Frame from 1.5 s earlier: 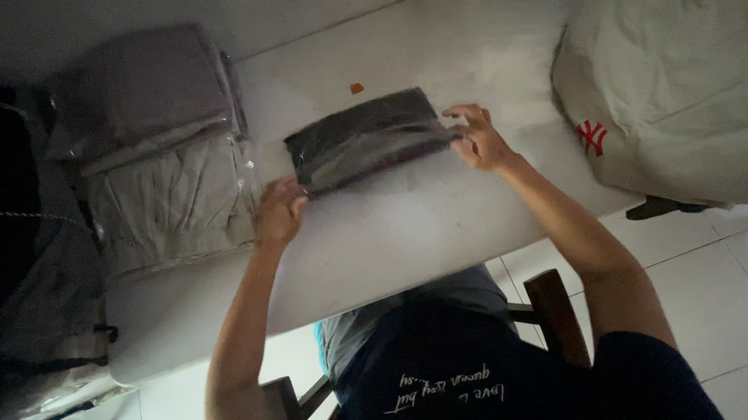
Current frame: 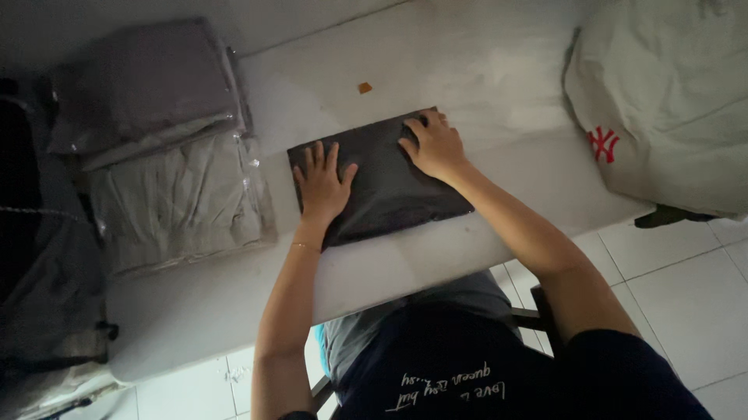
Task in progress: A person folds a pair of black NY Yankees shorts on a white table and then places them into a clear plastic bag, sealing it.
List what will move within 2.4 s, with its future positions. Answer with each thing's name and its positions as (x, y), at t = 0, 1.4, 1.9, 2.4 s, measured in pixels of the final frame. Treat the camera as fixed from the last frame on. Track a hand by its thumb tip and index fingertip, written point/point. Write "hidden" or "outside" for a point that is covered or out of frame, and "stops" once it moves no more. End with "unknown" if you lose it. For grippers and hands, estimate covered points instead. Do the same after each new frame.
left hand: (355, 165)/(335, 146) (357, 166)/(335, 146) (351, 163)/(333, 143) (311, 173)/(278, 156)
right hand: (401, 139)/(407, 122) (401, 144)/(407, 126) (399, 141)/(408, 123) (424, 137)/(440, 131)

